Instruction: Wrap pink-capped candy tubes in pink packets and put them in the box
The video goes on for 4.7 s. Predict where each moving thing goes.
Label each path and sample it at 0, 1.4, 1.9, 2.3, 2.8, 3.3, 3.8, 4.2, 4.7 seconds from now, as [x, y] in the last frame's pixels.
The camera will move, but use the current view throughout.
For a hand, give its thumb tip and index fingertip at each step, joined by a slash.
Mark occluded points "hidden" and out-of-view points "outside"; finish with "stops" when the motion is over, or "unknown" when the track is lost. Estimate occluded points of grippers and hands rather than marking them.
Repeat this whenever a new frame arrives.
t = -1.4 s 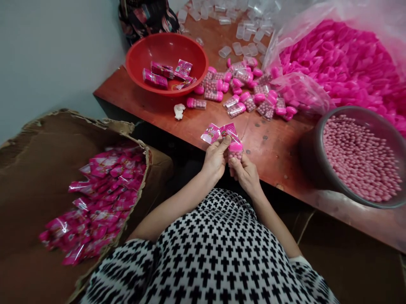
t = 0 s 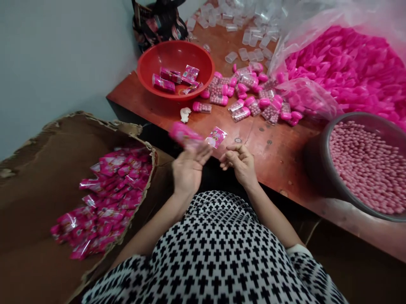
pink-capped candy tube: [241, 114] [241, 114] [241, 111] [233, 127] [222, 151] [228, 148] [233, 145] [217, 146] hidden
pink printed packet: [216, 137] [224, 133] [222, 142] [209, 137] [210, 133] [221, 130] [231, 135] [213, 139] hidden
left hand: [186, 148]/[200, 147] [221, 142]/[222, 135] [225, 144]/[222, 147] [206, 133]/[206, 137] [211, 129]/[212, 137] [231, 138]/[227, 140] [236, 144]/[233, 151] [217, 147]/[220, 153] [193, 116]/[184, 109]
right hand: [230, 150]/[231, 149] [228, 137]/[234, 130] [234, 114]/[239, 123] unknown

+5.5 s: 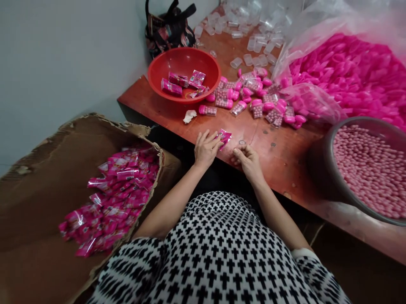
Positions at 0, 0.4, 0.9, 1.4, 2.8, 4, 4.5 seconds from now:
pink-capped candy tube: [257, 108] [257, 108] [257, 108] [255, 107] [235, 146] hidden hidden
pink printed packet: [223, 139] [223, 140] [227, 134] [216, 134] [229, 128] hidden hidden
left hand: [222, 142]/[223, 138] [222, 139]/[225, 137] [228, 139]/[229, 141] [217, 133]/[215, 136] [238, 139]/[234, 147] [224, 141]/[223, 135] [227, 141]/[223, 133]
right hand: [234, 148]/[236, 151] [233, 142]/[234, 142] [230, 139]/[232, 131] [252, 113]/[258, 114] [233, 150]/[237, 151] [236, 145]/[237, 150] [231, 135]/[236, 130]

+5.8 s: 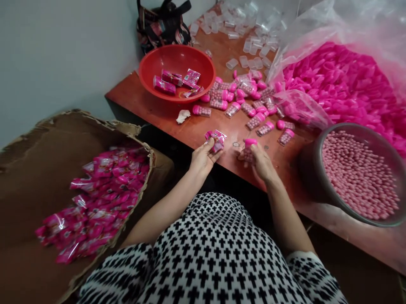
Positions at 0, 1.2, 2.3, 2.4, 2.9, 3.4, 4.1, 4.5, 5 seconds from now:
pink-capped candy tube: [249, 149] [227, 155] [230, 151] [231, 151] [228, 153] [228, 156] [226, 159] stops
pink printed packet: [214, 142] [218, 139] [223, 136] [224, 135] [222, 136] [223, 143] [221, 145] [220, 145] [218, 147]
left hand: [214, 138]/[214, 141] [220, 138]/[219, 145] [233, 144]/[229, 151] [233, 145]/[229, 151] [230, 146]/[228, 151] [231, 152]/[228, 157] [229, 154]/[227, 158] [228, 156]/[225, 162] [226, 156]/[224, 162]
right hand: [252, 146]/[240, 143] [229, 155]/[228, 153] [230, 153]/[232, 152] [230, 154]/[232, 151] [229, 157]/[233, 153] [230, 159]/[233, 156] [228, 162]/[230, 157] [229, 160]/[231, 158] [227, 163]/[228, 161]

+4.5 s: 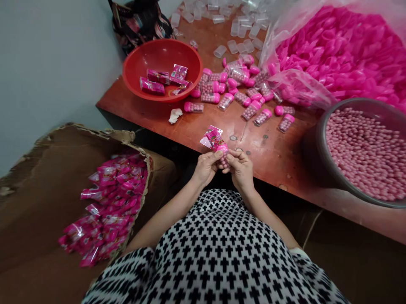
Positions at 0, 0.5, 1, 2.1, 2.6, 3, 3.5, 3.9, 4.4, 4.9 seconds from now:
left hand: [223, 151]/[223, 158] [221, 152]/[221, 157] [220, 149]/[219, 153] [211, 142]/[209, 134] [213, 137]/[214, 135] [214, 137]/[215, 135] [210, 132]/[211, 129] [178, 110]/[178, 113] [213, 136]/[214, 134] [212, 135]/[215, 133]
right hand: [226, 155]/[228, 153] [223, 159]/[225, 156] [221, 161]/[222, 151] [220, 153]/[222, 157] [222, 140]/[223, 142] [223, 141]/[223, 143] [224, 140]/[225, 143] [223, 141]/[225, 145] [225, 139]/[227, 142] [222, 142]/[224, 145]

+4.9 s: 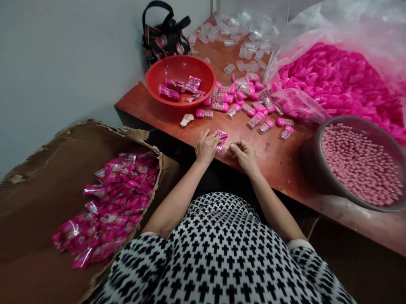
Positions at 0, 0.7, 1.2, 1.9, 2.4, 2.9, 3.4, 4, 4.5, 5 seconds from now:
pink-capped candy tube: [286, 133] [286, 133] [268, 140] [234, 153] [237, 151] [235, 148] [133, 155] hidden hidden hidden
pink printed packet: [221, 139] [237, 140] [222, 136] [225, 135] [233, 132] [233, 135] [135, 154] hidden hidden hidden
left hand: [220, 139]/[223, 138] [238, 144]/[233, 146] [221, 134]/[221, 137] [228, 133]/[228, 141] [241, 141]/[236, 146] [240, 144]/[238, 149] [168, 151]/[181, 143] [219, 140]/[221, 138] [220, 138]/[219, 137] [214, 140]/[211, 143]
right hand: [231, 144]/[232, 148] [258, 129]/[259, 129] unknown

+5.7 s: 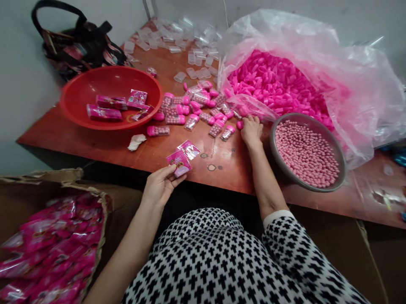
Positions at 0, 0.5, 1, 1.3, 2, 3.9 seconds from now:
pink-capped candy tube: [244, 124] [203, 170] [192, 176] [193, 174] [196, 171] hidden
pink printed packet: [180, 162] [172, 157] [179, 158] [179, 158] [185, 156] hidden
left hand: [175, 167]/[175, 164] [175, 157]/[175, 159] [183, 159]/[184, 163] [187, 160]/[189, 162] [197, 162]/[196, 169] [187, 157]/[186, 157]
right hand: [246, 124]/[242, 121] [208, 167]/[208, 169] [194, 175]/[196, 175] [194, 174]/[196, 175] [199, 172]/[202, 168] [195, 154]/[197, 157]

